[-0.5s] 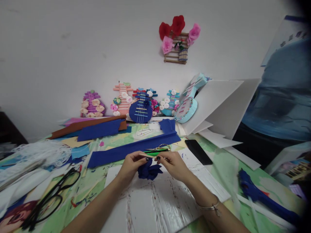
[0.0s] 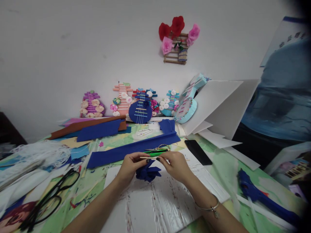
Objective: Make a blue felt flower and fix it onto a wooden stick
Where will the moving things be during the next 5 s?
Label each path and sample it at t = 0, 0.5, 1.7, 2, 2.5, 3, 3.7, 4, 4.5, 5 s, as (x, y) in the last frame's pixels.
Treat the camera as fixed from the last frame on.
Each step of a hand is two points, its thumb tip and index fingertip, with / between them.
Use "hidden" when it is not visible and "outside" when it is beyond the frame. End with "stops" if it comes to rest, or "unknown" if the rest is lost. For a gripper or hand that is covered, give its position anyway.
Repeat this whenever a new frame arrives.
blue felt flower: (148, 172) (149, 170) (151, 167) (151, 166) (151, 166) (150, 165) (153, 165) (153, 167) (155, 168) (152, 170)
thin wooden stick: (151, 158) (153, 158) (153, 159) (151, 162) (151, 163) (151, 162) (154, 162) stops
left hand: (150, 162)/(149, 156) (149, 158)/(147, 158) (151, 162)/(148, 157) (151, 163)/(150, 160) (151, 163)/(151, 161) (151, 163)/(151, 159) (150, 163)/(152, 163) (151, 164)/(153, 164) (151, 165)/(153, 168) (149, 167)/(150, 168)
right hand: (160, 157)/(161, 163) (158, 157)/(159, 162) (157, 158)/(160, 163) (155, 158)/(160, 166) (155, 159)/(161, 167) (155, 160)/(161, 163) (154, 161)/(161, 161) (155, 162)/(161, 162) (154, 164)/(159, 163) (157, 162)/(157, 162)

